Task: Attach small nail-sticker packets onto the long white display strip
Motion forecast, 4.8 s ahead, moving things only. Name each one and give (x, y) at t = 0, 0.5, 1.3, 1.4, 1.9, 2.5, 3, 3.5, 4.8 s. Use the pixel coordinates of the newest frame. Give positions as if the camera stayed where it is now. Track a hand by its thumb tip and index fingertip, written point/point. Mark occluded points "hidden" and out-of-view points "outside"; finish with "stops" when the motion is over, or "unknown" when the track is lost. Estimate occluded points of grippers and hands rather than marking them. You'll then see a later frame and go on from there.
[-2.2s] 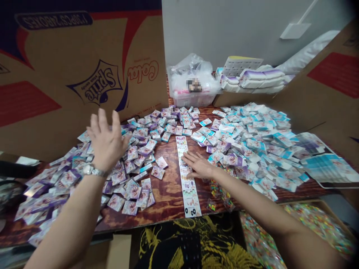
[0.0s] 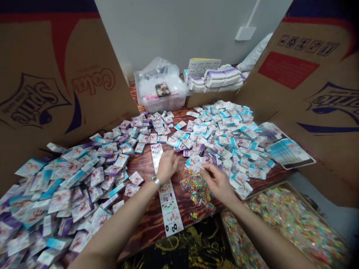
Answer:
long white nail-sticker strip: (202, 171) (198, 168) (185, 180) (184, 181) (185, 172) (186, 178) (179, 179) (156, 192) hidden
small purple and white box: hidden hidden (180, 150) (177, 152) (157, 183) (156, 249) (148, 223) (146, 197) (145, 189)
small blue and white box: hidden hidden (179, 165) (179, 165) (168, 164) stops
left hand: (179, 158)/(179, 154) (177, 154)/(179, 153) (180, 152)/(185, 146) (177, 153)/(181, 146) (159, 187)/(158, 171) (154, 261)/(170, 239) (148, 237)/(155, 211) (144, 205)/(144, 185) (143, 197)/(142, 180)
right hand: (201, 171)/(200, 173) (201, 168)/(199, 170) (189, 179)/(186, 180) (188, 181)/(185, 180) (186, 174)/(184, 165) (188, 178)/(181, 172) (178, 180)/(178, 175) (158, 193)/(154, 194) (149, 188)/(148, 183)

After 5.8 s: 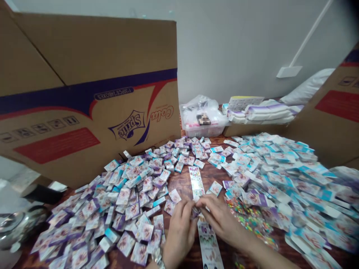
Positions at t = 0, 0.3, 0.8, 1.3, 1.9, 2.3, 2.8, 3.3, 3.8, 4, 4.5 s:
small purple and white box: (195, 209) (196, 201) (195, 207) (196, 211) hidden hidden hidden hidden hidden hidden hidden
long white nail-sticker strip: (203, 222) (203, 222) (203, 222) (203, 222) (203, 222) (203, 222) (202, 215) (198, 231) (201, 219) stops
left hand: (191, 218)/(196, 202) (192, 217)/(197, 203) (192, 216)/(194, 200) (193, 220)/(193, 198) (153, 178)/(151, 162) (180, 205)/(179, 192) (207, 236)/(214, 244) (191, 205)/(202, 208) (208, 240)/(213, 234) (205, 229)/(207, 221) (195, 214)/(199, 212)
right hand: (202, 209)/(195, 208) (201, 206)/(200, 192) (198, 205)/(194, 200) (201, 218)/(194, 203) (200, 202)/(197, 181) (204, 215)/(195, 190) (201, 209)/(195, 203) (220, 268)/(204, 264) (205, 202)/(198, 200) (206, 213)/(195, 206) (205, 227)/(198, 223)

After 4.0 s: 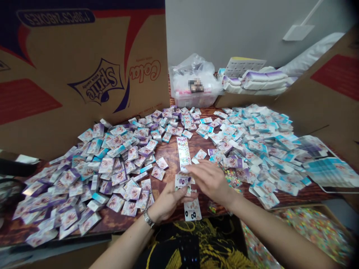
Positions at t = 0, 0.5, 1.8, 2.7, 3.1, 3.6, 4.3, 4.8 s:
long white nail-sticker strip: (183, 183) (184, 182) (210, 174) (205, 174) (193, 171) hidden hidden hidden
small blue and white box: (199, 156) (199, 156) (211, 158) (184, 176) (182, 180) (181, 182) (183, 178) (184, 175)
left hand: (190, 189)/(192, 183) (181, 178)/(186, 176) (203, 154)/(203, 155) (180, 184)/(179, 169) (178, 187)/(181, 172) (176, 188)/(184, 173) (180, 185)/(183, 171) (179, 183)/(182, 168)
right hand: (192, 177)/(182, 172) (190, 188)/(184, 185) (213, 174)/(207, 172) (207, 173)/(205, 171) (200, 172)/(194, 170) (193, 184)/(184, 184) (187, 177)/(187, 174) (189, 182)/(182, 177)

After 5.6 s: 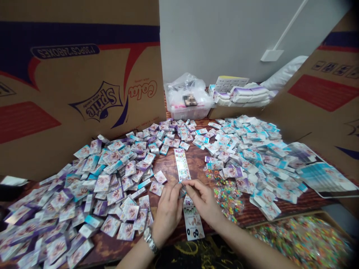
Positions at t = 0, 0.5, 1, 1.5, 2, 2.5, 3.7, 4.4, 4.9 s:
small blue and white box: (183, 189) (182, 189) (179, 188) (171, 183) (163, 176) (76, 142) stops
long white nail-sticker strip: (188, 200) (188, 200) (188, 200) (188, 200) (188, 200) (188, 200) (183, 201) (180, 194) (183, 194)
left hand: (179, 198)/(184, 184) (178, 197)/(179, 179) (176, 196)/(174, 177) (169, 193)/(168, 174) (153, 180)/(155, 163) (172, 199)/(176, 183) (179, 185)/(186, 186) (186, 210)/(187, 192) (186, 196)/(188, 194)
right hand: (186, 187)/(182, 184) (186, 189)/(179, 185) (184, 197)/(178, 181) (178, 193)/(173, 174) (180, 190)/(173, 174) (188, 189)/(182, 169) (196, 222)/(184, 221) (189, 208)/(179, 200) (188, 193)/(185, 189)

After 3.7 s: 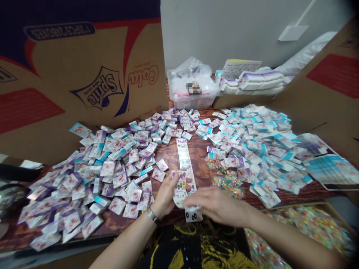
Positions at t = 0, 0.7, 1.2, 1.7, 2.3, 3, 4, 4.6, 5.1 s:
long white nail-sticker strip: (183, 187) (179, 180) (184, 180) (202, 172) (215, 177) hidden (197, 163) (196, 161) (180, 173)
small blue and white box: hidden hidden hidden hidden hidden (189, 194) hidden (174, 180) (174, 177)
left hand: (180, 172)/(186, 174) (185, 194)/(187, 179) (185, 182)/(188, 181) unknown
right hand: (194, 206)/(183, 204) (188, 194)/(179, 186) (187, 180)/(185, 176) (203, 174)/(203, 178) (214, 180)/(211, 182) (213, 155)/(211, 155) (197, 162)/(198, 161) (195, 161)/(195, 158) (188, 172)/(184, 175)

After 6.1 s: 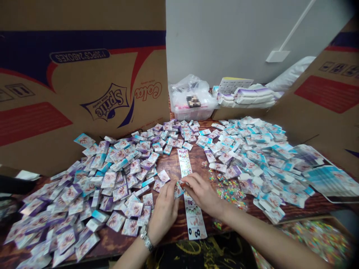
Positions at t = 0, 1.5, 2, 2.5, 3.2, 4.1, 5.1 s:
left hand: (175, 198)/(179, 180) (175, 196)/(182, 180) (171, 195)/(180, 178) (176, 194)/(178, 177) (174, 193)/(178, 178) (174, 191)/(169, 171) (196, 219)/(198, 205)
right hand: (187, 187)/(180, 182) (186, 185)/(184, 185) (184, 183)/(184, 184) (183, 189)/(177, 186) (182, 183)/(177, 179) (179, 192)/(172, 176) (189, 189)/(183, 171)

